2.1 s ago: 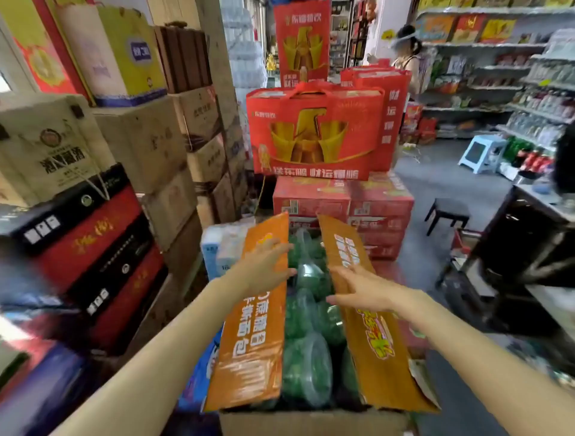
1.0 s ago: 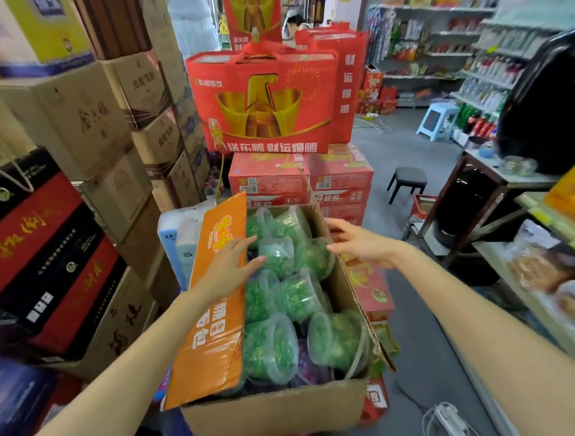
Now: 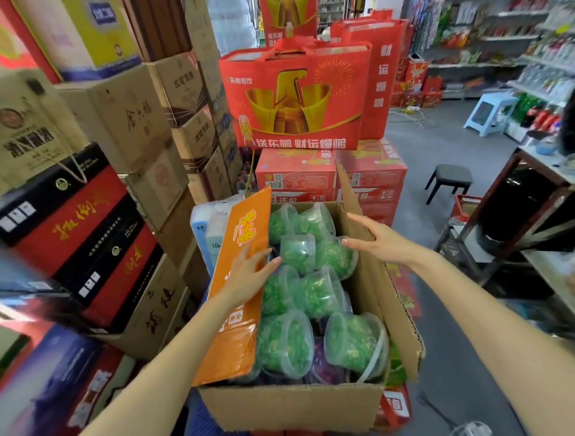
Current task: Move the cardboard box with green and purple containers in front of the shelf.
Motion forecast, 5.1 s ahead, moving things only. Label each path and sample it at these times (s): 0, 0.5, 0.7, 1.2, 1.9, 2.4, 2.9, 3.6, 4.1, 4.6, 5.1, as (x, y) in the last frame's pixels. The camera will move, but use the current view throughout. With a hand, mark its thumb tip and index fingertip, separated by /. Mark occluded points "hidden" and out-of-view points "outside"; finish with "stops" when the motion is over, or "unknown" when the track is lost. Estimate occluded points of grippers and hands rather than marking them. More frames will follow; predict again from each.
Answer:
cardboard box with orange flaps: (301, 306) (299, 304) (292, 301) (289, 304) (290, 304) (288, 304) (290, 311) outside hidden hidden hidden
left hand: (278, 259)/(272, 248) (276, 257)/(263, 246) (259, 244)/(239, 232) (224, 239)/(208, 240) (214, 234)/(195, 245) (209, 237)/(189, 252) (205, 249)/(189, 256) (289, 342)/(272, 333) outside unknown
right hand: (341, 240)/(344, 211) (338, 242)/(346, 204) (330, 245)/(340, 203) (338, 248)/(367, 216) (351, 233)/(374, 223) (353, 241)/(379, 243) (369, 250)/(390, 252) outside unknown

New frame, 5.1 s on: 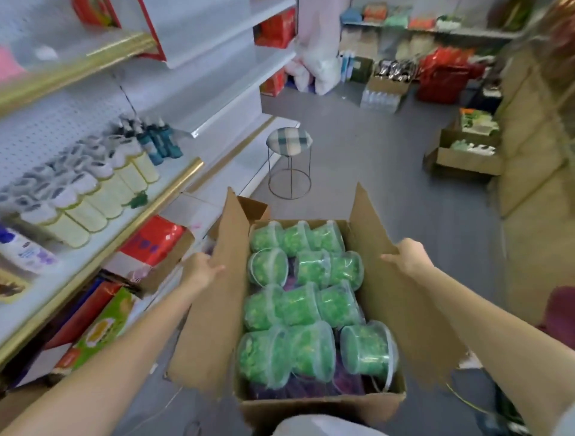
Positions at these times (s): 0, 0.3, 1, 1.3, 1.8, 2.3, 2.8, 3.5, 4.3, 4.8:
cardboard box with orange flaps: (312, 315) (321, 235) (323, 143) (325, 118) (316, 95) (313, 91) (324, 99) (306, 102) (296, 123) (298, 118)
left hand: (226, 266)/(216, 268) (258, 173)/(249, 177) (284, 83)/(275, 87) (285, 65)/(279, 69) (288, 55)/(288, 60) (304, 47)/(305, 54) (334, 71)/(336, 75) (331, 74)/(337, 65) (327, 95)/(332, 91) (318, 87)/(326, 94)
right hand: (379, 257)/(398, 263) (381, 171)/(397, 178) (367, 80)/(373, 86) (357, 59)/(365, 63) (342, 41)/(350, 39) (326, 43)/(333, 41) (313, 45)/(318, 41) (283, 57)/(286, 49) (269, 82)/(269, 72) (282, 81)/(264, 80)

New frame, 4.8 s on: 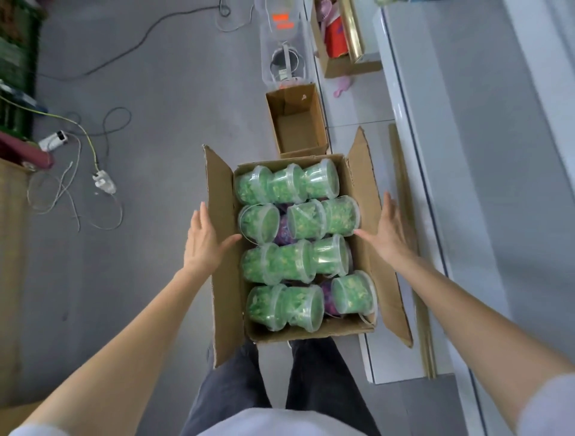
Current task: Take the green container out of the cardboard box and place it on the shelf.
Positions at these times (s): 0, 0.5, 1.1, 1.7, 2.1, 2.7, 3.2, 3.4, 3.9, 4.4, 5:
green container with pink label: (287, 183) (287, 183) (287, 183) (287, 183) (287, 183) (283, 179) (282, 181) (275, 169) outside outside outside
green container with pink label: (306, 220) (306, 220) (306, 220) (306, 220) (306, 220) (299, 215) (289, 214) (287, 206) outside outside outside
left hand: (240, 233)/(202, 202) (234, 215)/(242, 172) (232, 199)/(256, 178) (264, 168)/(281, 153) (285, 157)/(298, 155) (283, 172)/(292, 172) (283, 175)/(293, 179) (283, 162)/(291, 165) outside outside outside
right hand: (352, 231)/(386, 192) (302, 254)/(348, 229) (263, 293)/(313, 289) (284, 224)/(320, 230) (299, 191)/(325, 204) (306, 205)/(316, 213) (291, 207)/(304, 209) (294, 194)/(308, 200) outside outside outside

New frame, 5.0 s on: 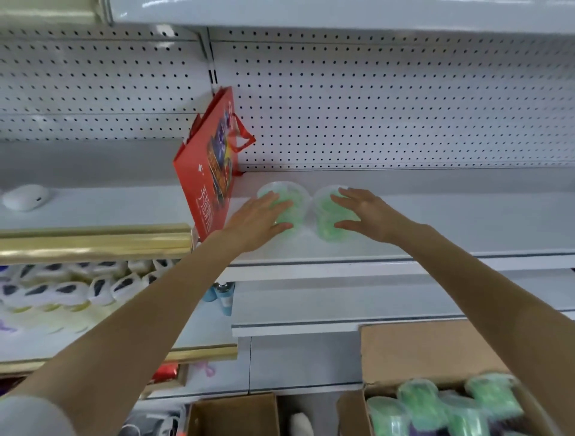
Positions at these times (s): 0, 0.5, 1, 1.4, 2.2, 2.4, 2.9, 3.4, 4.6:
green container with pink label: (285, 206) (281, 171) (269, 168) (270, 170) (279, 170) (280, 168) (283, 163) stops
green container with pink label: (334, 212) (322, 175) (318, 168) (321, 167) (334, 166) (334, 163) (331, 164) (326, 157) (324, 156)
left hand: (289, 222)/(291, 199) (295, 176)/(286, 160) (276, 169)/(265, 162) (277, 178)/(266, 158) (279, 178)/(273, 159) (282, 177)/(273, 159) (279, 171)/(277, 154) (283, 164)/(282, 149) (284, 168)/(280, 152)
right hand: (337, 224)/(334, 195) (318, 176)/(319, 163) (317, 171)/(323, 161) (322, 177)/(316, 159) (341, 168)/(329, 153) (332, 166)/(337, 154) (342, 178)/(329, 155) (331, 166)/(320, 149) (324, 164)/(318, 151)

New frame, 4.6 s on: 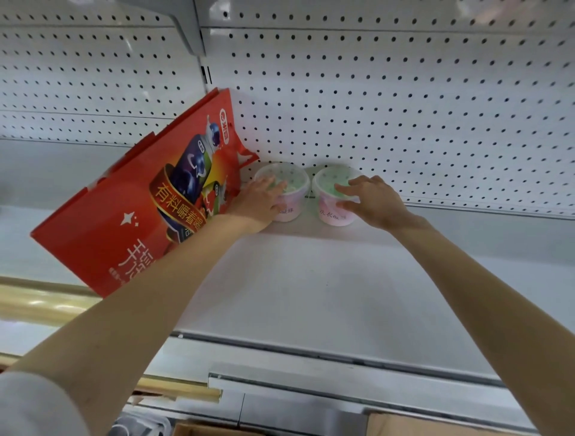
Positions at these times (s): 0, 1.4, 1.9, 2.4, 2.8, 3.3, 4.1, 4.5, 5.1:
green container with pink label: hidden outside outside outside outside outside outside (247, 312) (266, 264)
green container with pink label: hidden outside outside outside outside outside outside (329, 355) (346, 278)
left hand: (285, 201)/(285, 177) outside outside outside outside outside outside (221, 318)/(243, 283) (267, 297)/(272, 254)
right hand: (339, 201)/(335, 181) outside outside outside outside outside outside (344, 353)/(345, 318) (346, 308)/(347, 282)

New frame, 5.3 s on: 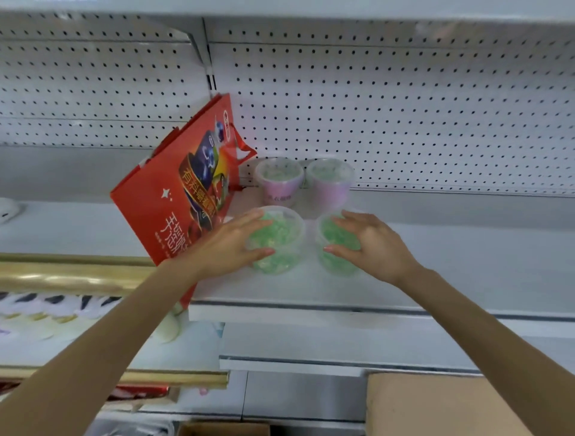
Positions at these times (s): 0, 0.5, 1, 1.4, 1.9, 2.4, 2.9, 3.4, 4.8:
green container with pink label: (276, 238) (281, 239) (278, 238) (282, 235) (282, 233) (279, 233) (275, 226) (275, 221) (274, 216)
green container with pink label: (341, 241) (344, 238) (334, 230) (336, 227) (336, 225) (337, 227) (337, 225) (335, 220) (333, 225)
left hand: (277, 250)/(273, 217) (284, 251)/(282, 223) (280, 252)/(281, 222) (301, 236)/(282, 221) (295, 241)/(286, 215) (287, 236)/(282, 215) (273, 237)/(283, 206) (282, 235)/(288, 203) (289, 290)/(292, 238)
right hand: (323, 249)/(332, 219) (327, 234)/(335, 204) (321, 236)/(323, 207) (342, 235)/(328, 212) (331, 239)/(324, 214) (338, 240)/(325, 214) (348, 238)/(333, 201) (343, 230)/(329, 206) (350, 319)/(350, 248)

